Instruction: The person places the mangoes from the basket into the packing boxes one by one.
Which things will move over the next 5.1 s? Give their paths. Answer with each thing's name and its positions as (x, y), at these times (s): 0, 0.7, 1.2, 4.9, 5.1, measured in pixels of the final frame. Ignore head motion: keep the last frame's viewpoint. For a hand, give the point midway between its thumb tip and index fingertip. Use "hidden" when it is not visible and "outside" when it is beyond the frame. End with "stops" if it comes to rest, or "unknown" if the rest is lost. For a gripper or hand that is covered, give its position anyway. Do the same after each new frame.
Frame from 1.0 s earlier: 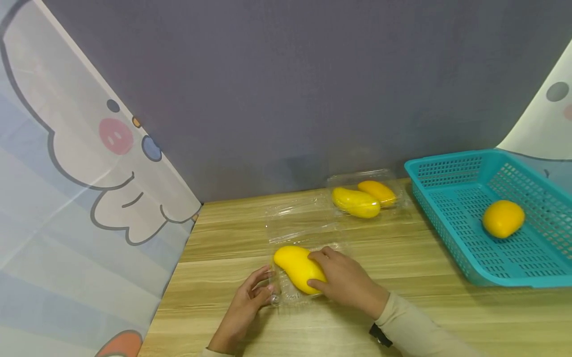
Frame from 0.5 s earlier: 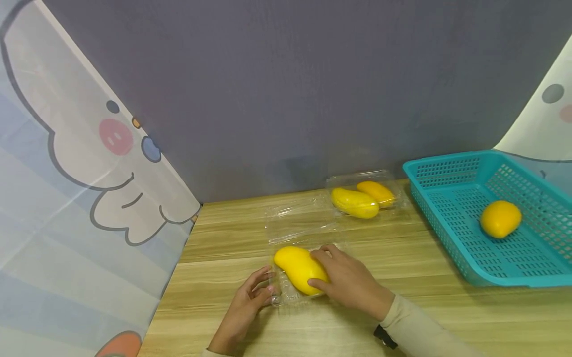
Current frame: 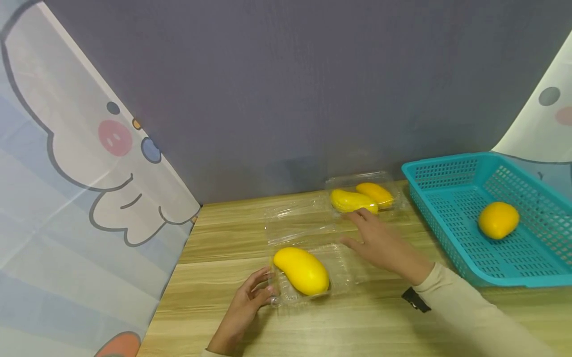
small orange-yellow mango: (498, 220) (498, 220) (498, 220) hidden (480, 207)
right hand: (343, 231) (409, 187) (445, 182) unknown

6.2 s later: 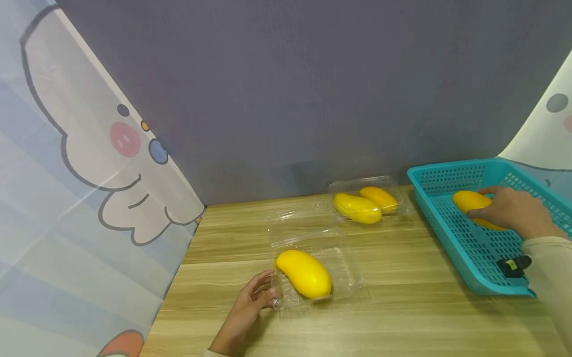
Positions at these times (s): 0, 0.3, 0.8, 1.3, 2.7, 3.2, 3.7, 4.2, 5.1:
small orange-yellow mango: (478, 209) (476, 210) (472, 212) (467, 211) (458, 210) (454, 210) (444, 211) (430, 216) (408, 222)
right hand: (485, 207) (485, 208) (482, 211) (478, 210) (467, 208) (463, 208) (451, 209) (432, 215) (410, 223)

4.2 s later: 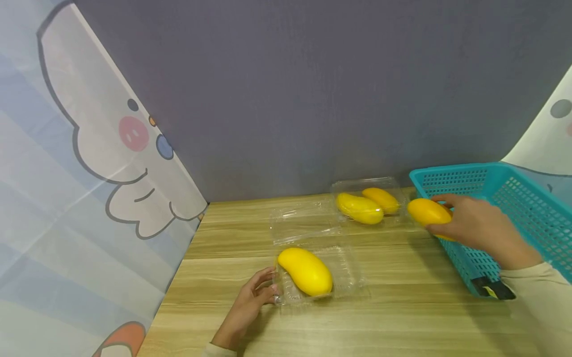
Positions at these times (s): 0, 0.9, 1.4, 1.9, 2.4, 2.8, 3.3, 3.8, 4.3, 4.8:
small orange-yellow mango: (432, 217) (410, 222) (397, 227) (385, 233) (372, 239) (368, 244) (358, 249) (351, 253) (344, 256) (339, 259)
right hand: (434, 216) (412, 223) (398, 229) (387, 234) (375, 239) (370, 245) (361, 251) (353, 255) (345, 258) (340, 260)

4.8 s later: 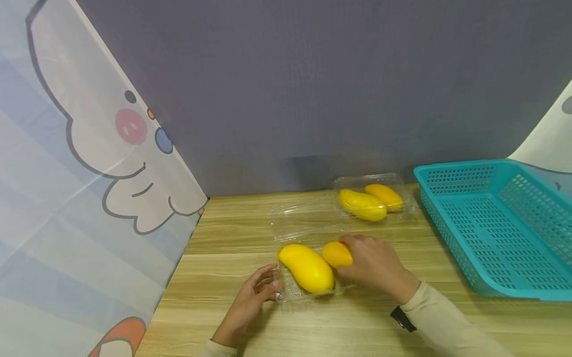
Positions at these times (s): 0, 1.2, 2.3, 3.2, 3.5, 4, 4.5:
right hand: (342, 259) (334, 258) (336, 258) (343, 242) (351, 235) stops

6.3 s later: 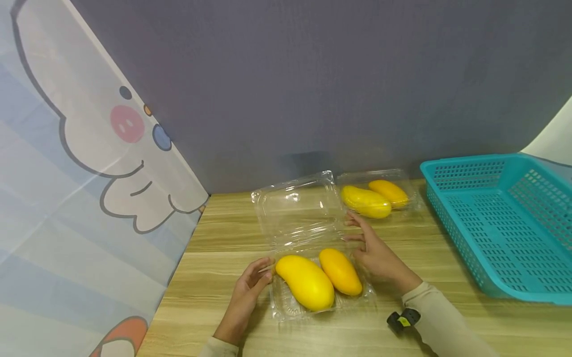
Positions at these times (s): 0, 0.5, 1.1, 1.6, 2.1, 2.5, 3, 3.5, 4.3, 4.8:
large curved yellow mango: (306, 282) (306, 282) (305, 280) (304, 272) (304, 272) (304, 272) (302, 267) (302, 266) (302, 261) (300, 256)
small orange-yellow mango: (341, 272) (341, 272) (339, 269) (339, 267) (339, 267) (339, 267) (336, 262) (335, 259) (333, 253) (331, 249)
clear plastic clamshell box: (313, 254) (315, 270) (315, 270) (314, 263) (314, 262) (315, 263) (313, 262) (313, 262) (311, 256) (310, 251)
left hand: (269, 272) (269, 272) (267, 270) (265, 269) (267, 272) (269, 284) (266, 281) (267, 281) (267, 276) (264, 272)
right hand: (353, 235) (352, 236) (353, 229) (353, 229) (351, 220) (355, 222) (355, 231) (356, 240) (356, 249) (356, 259)

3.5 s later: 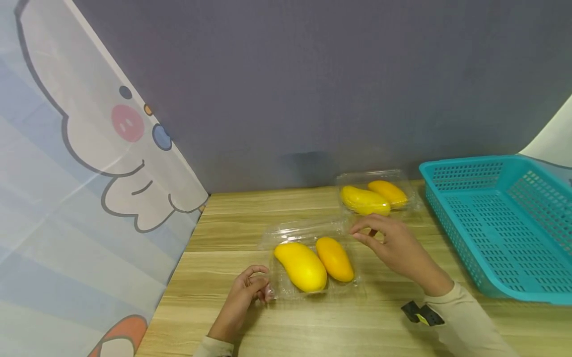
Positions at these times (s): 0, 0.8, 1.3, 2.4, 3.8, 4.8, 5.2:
large curved yellow mango: (301, 266) (301, 261) (299, 255) stops
clear plastic clamshell box: (313, 262) (310, 255) (310, 250) stops
left hand: (267, 280) (267, 275) (264, 272) (261, 269) (272, 283) stops
right hand: (356, 239) (355, 249) (355, 259) (355, 277) (361, 267) (357, 278) (357, 279)

